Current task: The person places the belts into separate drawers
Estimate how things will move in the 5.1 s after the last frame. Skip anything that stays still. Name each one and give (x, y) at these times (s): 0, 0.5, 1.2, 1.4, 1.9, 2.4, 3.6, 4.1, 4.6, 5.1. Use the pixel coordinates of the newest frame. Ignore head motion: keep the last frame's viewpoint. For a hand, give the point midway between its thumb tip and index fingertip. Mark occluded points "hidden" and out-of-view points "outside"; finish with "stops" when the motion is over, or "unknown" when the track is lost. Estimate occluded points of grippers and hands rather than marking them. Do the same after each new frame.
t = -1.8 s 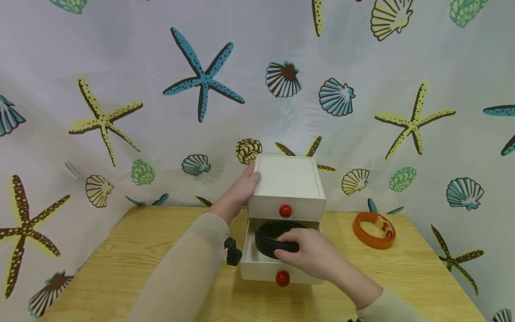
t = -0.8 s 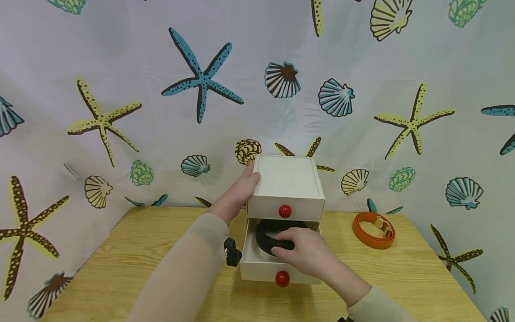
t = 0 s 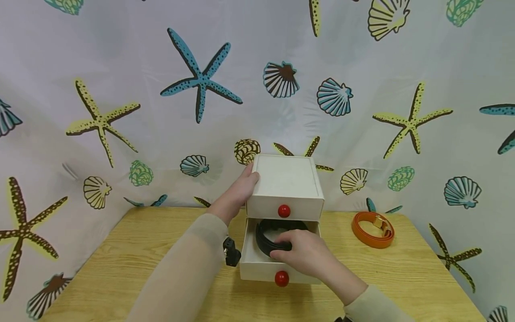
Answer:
right hand: (257, 242) (259, 242) (258, 240) (258, 239) (259, 240) (263, 242) (266, 259) (266, 267) (270, 275) (269, 278)

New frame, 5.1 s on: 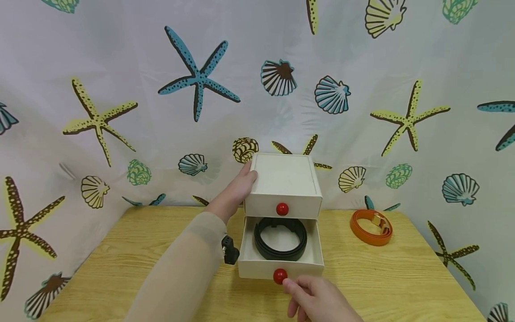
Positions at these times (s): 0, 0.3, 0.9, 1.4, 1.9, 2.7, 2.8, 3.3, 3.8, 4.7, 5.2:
white drawer with red knob: (281, 265) (281, 265) (281, 265) (281, 264) (281, 263) (280, 256) (280, 254) (280, 247) (280, 242) (280, 234) (280, 229)
right hand: (268, 276) (266, 274) (261, 271) (261, 270) (260, 268) (260, 260) (260, 259) (260, 252) (259, 246) (261, 235) (261, 231)

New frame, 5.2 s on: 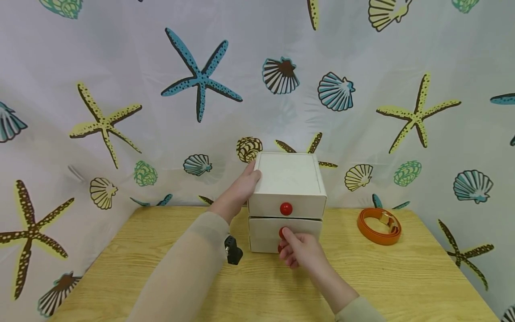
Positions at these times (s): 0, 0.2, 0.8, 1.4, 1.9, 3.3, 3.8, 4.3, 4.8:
right hand: (265, 230) (266, 229) (266, 228) (266, 227) (267, 226) (269, 240) (268, 242) stops

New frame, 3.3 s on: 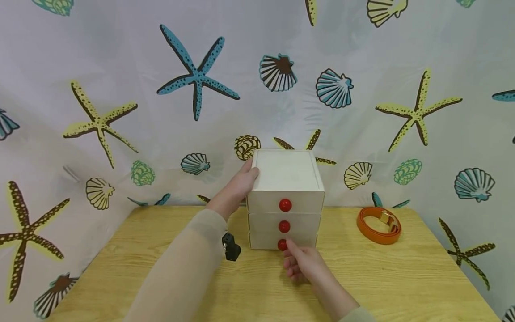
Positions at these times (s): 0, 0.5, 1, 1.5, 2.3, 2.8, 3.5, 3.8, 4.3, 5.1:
white drawer with red knob: (282, 241) (282, 241) (282, 243) (282, 243) (282, 244) (282, 246) (282, 249) (281, 251) (282, 254) (282, 259)
right hand: (268, 239) (267, 241) (264, 240) (263, 240) (263, 241) (263, 246) (262, 251) (262, 252) (262, 256) (262, 264)

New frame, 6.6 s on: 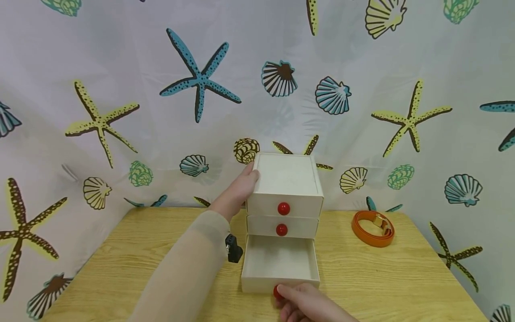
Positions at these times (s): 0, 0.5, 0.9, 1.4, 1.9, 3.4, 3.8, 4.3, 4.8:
right hand: (260, 284) (258, 286) (258, 286) (260, 289) (267, 288) (306, 244) (311, 241) (315, 237) (323, 232)

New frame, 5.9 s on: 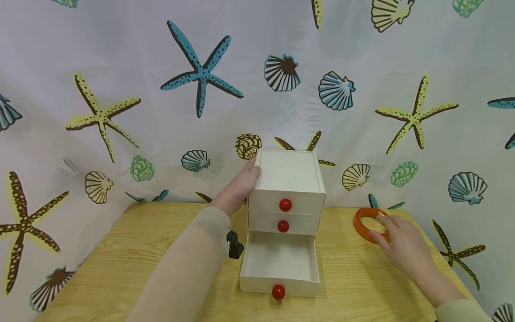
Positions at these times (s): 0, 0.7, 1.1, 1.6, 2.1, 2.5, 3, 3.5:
right hand: (348, 219) (348, 217) (354, 211) (364, 213) (364, 214) (364, 214) (366, 216) (363, 223)

